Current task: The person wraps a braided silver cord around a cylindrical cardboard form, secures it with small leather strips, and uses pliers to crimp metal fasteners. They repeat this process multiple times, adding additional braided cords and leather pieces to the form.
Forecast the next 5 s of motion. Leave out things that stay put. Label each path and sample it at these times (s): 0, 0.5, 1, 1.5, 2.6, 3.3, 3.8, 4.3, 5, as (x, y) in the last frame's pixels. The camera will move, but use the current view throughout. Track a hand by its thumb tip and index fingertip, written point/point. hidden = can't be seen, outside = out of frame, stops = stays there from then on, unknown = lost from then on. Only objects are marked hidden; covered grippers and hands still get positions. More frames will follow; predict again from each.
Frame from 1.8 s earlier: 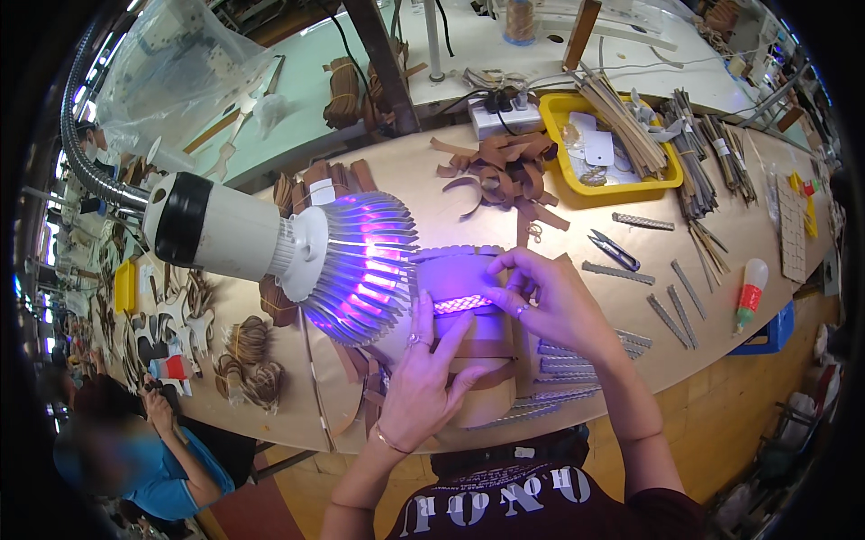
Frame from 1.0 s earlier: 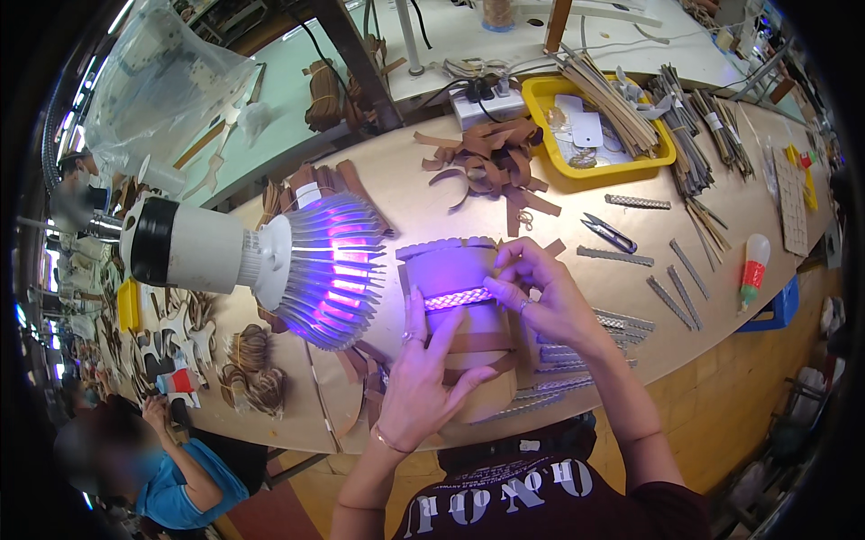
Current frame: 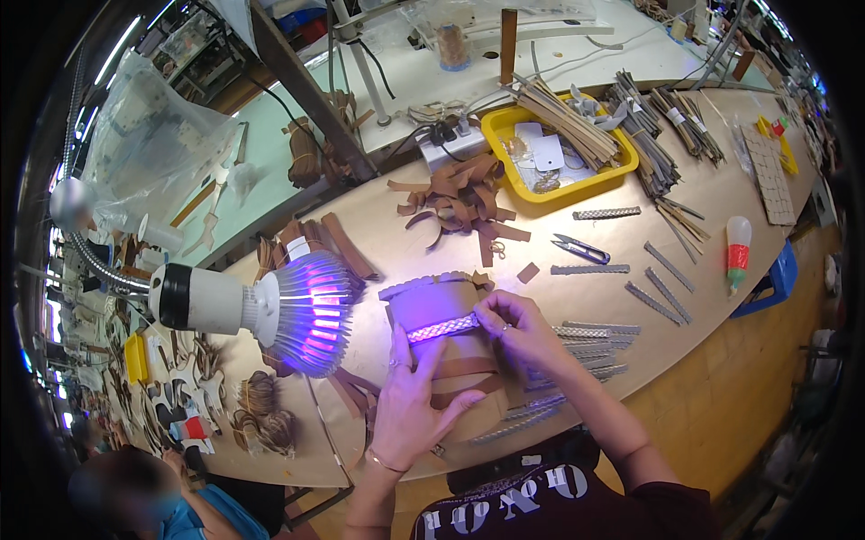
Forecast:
left hand: (483, 396)/(439, 339) (484, 384)/(449, 334) (499, 376)/(456, 327) (497, 374)/(455, 328) (490, 374)/(468, 323) stops
right hand: (473, 311)/(477, 321) (466, 313)/(478, 317) (463, 315)/(466, 328) (462, 321)/(481, 318) (455, 323)/(463, 327) (456, 321)/(462, 324) (453, 315)/(463, 316) (453, 320)/(460, 300) (457, 327)/(473, 301)

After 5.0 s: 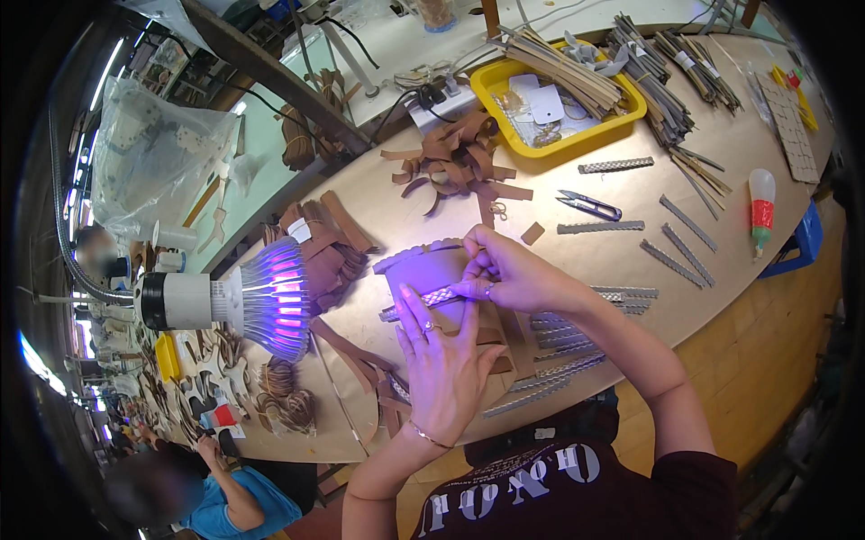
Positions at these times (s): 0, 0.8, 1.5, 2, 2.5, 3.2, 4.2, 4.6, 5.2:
braided silver strip with brown backing: (435, 297) (437, 292) (430, 285) (417, 269) (427, 278) (440, 296) (435, 299) stops
right hand: (457, 291)/(472, 264) (458, 278)/(453, 268) (454, 281)/(442, 257) (445, 270)/(442, 241) (455, 275)/(446, 258) (488, 293)/(477, 285) (466, 294)/(473, 264) (464, 294)/(480, 264) (494, 267)/(499, 265)

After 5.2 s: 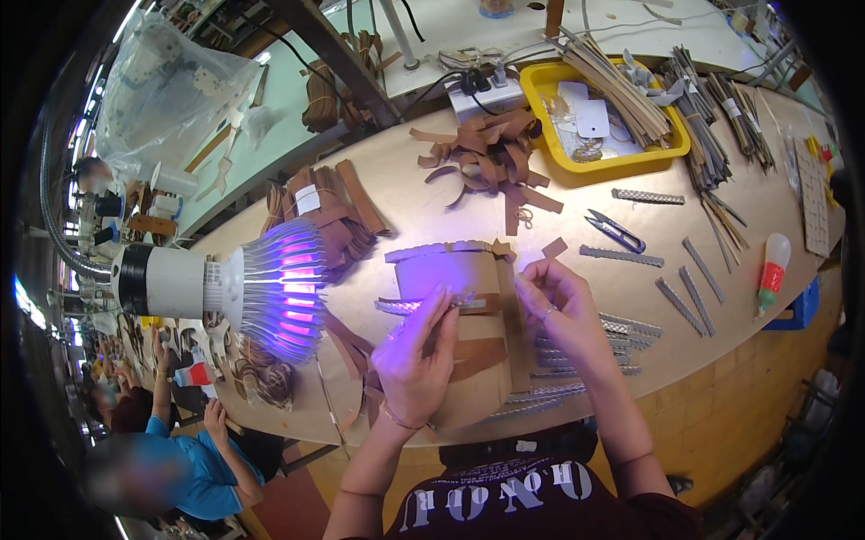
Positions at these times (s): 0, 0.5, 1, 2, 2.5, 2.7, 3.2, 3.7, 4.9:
braided silver strip with brown backing: (443, 306) (444, 302) (445, 303) (443, 305) (456, 300) (458, 293) (433, 299) (394, 309) (504, 291)
dark thread snips: (616, 232) (616, 232) (616, 232) (616, 232) (616, 232) (613, 230) (613, 237) (454, 312) (533, 295)
small brown leather offcut: hidden hidden hidden hidden hidden hidden (477, 260) (448, 249) (548, 248)
left hand: (451, 314)/(441, 285) (438, 330)/(441, 298) (431, 335)/(443, 298) (434, 342)/(448, 302) (461, 309)/(455, 277) (468, 295)/(453, 278) (459, 297)/(435, 259) (410, 317)/(406, 281) (517, 290)/(520, 284)
right hand: (514, 283)/(517, 281) (480, 294)/(480, 303) (481, 294)/(479, 305) (477, 303)/(496, 315) (535, 272)/(549, 276) (615, 239)/(628, 223) (609, 251)/(619, 235) (466, 314)/(470, 331) (544, 275)/(536, 319)

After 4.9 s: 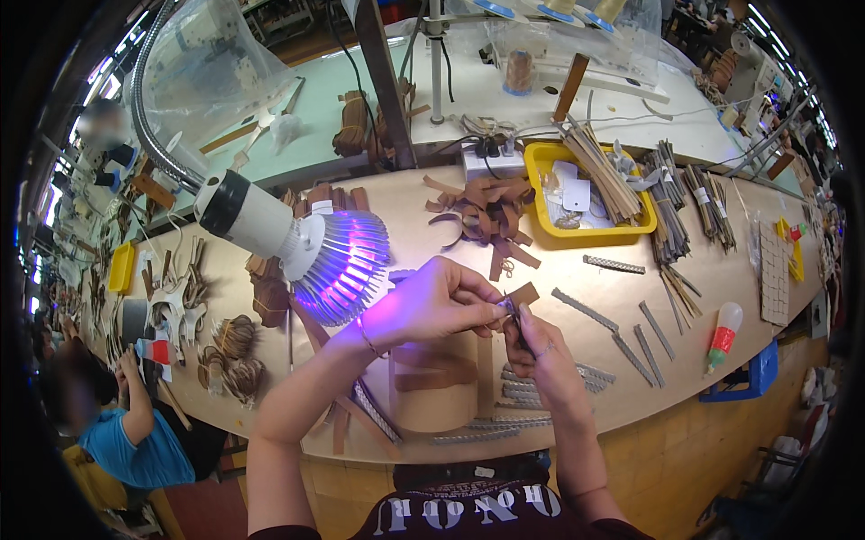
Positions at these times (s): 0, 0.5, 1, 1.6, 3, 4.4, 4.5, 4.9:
braided silver strip with brown backing: (493, 310) (499, 314) (369, 421) (377, 421) hidden hidden hidden hidden
dark thread snips: (515, 319) (517, 318) (574, 313) (568, 340) (502, 346) (503, 375) (505, 376) (525, 392)
brown leather strip: (435, 362) (435, 362) (435, 362) (435, 362) (435, 334) stops
bunch of leather-backed braided strips: (374, 410) (374, 410) (374, 410) (374, 410) (374, 410) (374, 410) (371, 407) (359, 396)
small brown leather offcut: (524, 294) (550, 298) stops
left hand: (503, 312)/(504, 311) (503, 319)/(502, 313) (363, 396)/(360, 394) (374, 384)/(380, 374) (373, 325)/(365, 314) (468, 425)/(453, 389) (442, 418)/(413, 383) (387, 406)/(325, 387)
right hand: (524, 305)/(512, 342) (530, 306)/(514, 345) (593, 293)/(564, 318) (539, 330)/(554, 349) (467, 350)/(473, 324) (478, 375)/(487, 373) (480, 377)/(488, 374) (496, 386)/(501, 378)

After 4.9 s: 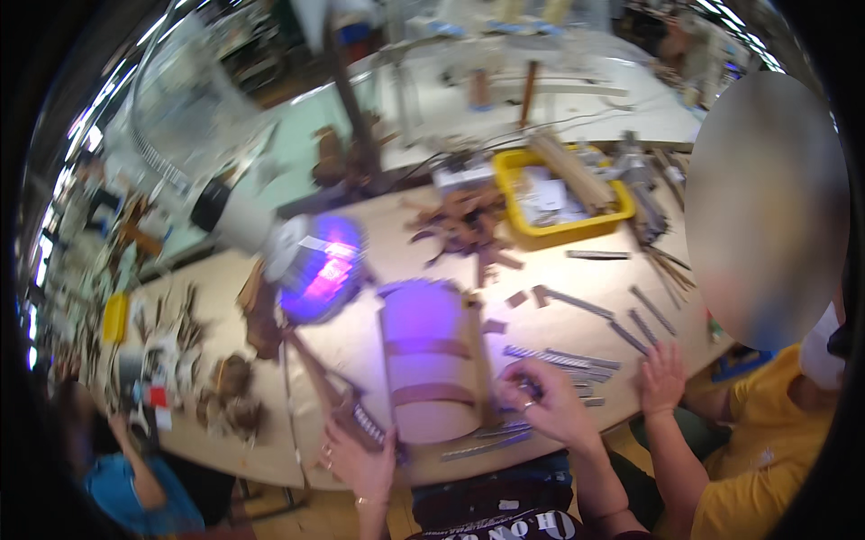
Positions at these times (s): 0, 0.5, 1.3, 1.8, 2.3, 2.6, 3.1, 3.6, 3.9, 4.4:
dark thread snips: (528, 389) (539, 390) (600, 454) (612, 427) (597, 341) (541, 343) (556, 340) (536, 355) hidden hidden
bunch of leather-backed braided strips: (362, 424) (340, 429) (610, 334) (496, 423) (367, 440) (370, 434) (357, 453) stops
braided silver strip: hidden hidden hidden hidden (539, 354) (528, 352) (518, 352) (504, 353) (493, 353) (481, 358)
left hand: (392, 430)/(327, 418) (339, 439)/(326, 406) (638, 326)/(636, 311) (513, 442)/(525, 385) (360, 457)/(356, 414) (366, 451)/(358, 410) (394, 428)/(372, 396) (486, 390)/(478, 355) (454, 346)/(454, 329) (466, 354)/(465, 341)
right hand: (498, 388)/(502, 381) (513, 384)/(517, 376) (578, 472)/(569, 463) (590, 439)/(584, 430) (577, 347)/(584, 340) (533, 357)/(542, 343) (551, 344)/(552, 333) (523, 362)/(522, 345) (488, 335)/(485, 323) (479, 331)/(478, 321)

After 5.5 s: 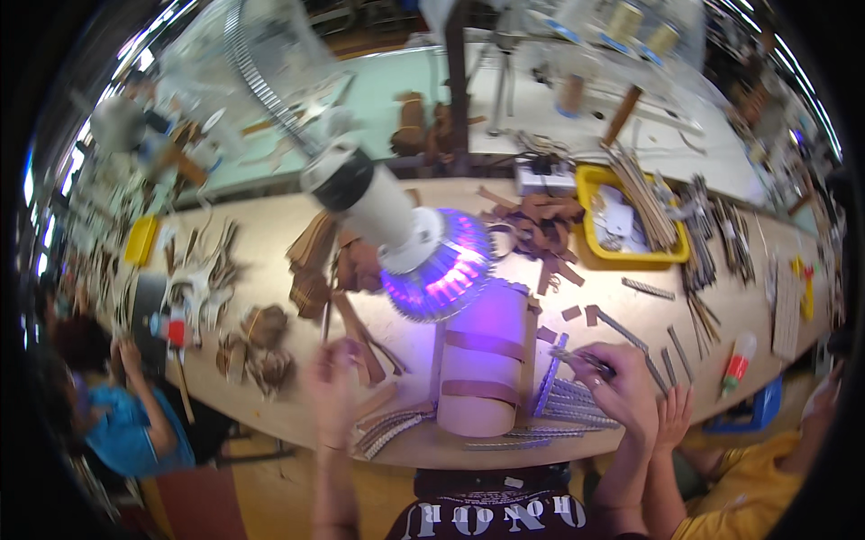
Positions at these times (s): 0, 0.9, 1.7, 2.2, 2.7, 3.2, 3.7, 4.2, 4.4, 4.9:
dark thread snips: (592, 363) (543, 353) (532, 357) (537, 344) (571, 320) (668, 340) (551, 356) hidden hidden hidden
braided silver strip: (550, 374) hidden hidden (528, 355) (528, 355) (528, 355) (528, 355) hidden hidden hidden
braided silver strip: hidden (531, 352) (490, 345) (513, 318) (537, 289) (517, 336) (518, 352) hidden hidden hidden
left hand: (343, 343)/(349, 338) (428, 352)/(422, 341) (444, 348)/(429, 322) (455, 353)/(436, 327) (451, 356)/(440, 335) (469, 352)/(474, 348) (451, 350)/(452, 335) (446, 347)/(437, 315) (444, 349)/(430, 311) (442, 346)/(425, 309)
right hand: (573, 361)/(575, 357) (512, 373)/(533, 363) (533, 368)/(513, 342) (502, 355)/(501, 341) (561, 274)/(553, 274) (615, 313)/(629, 295) (526, 356)/(530, 350) (488, 343)/(495, 332) (489, 343)/(498, 334) (486, 342)/(491, 332)

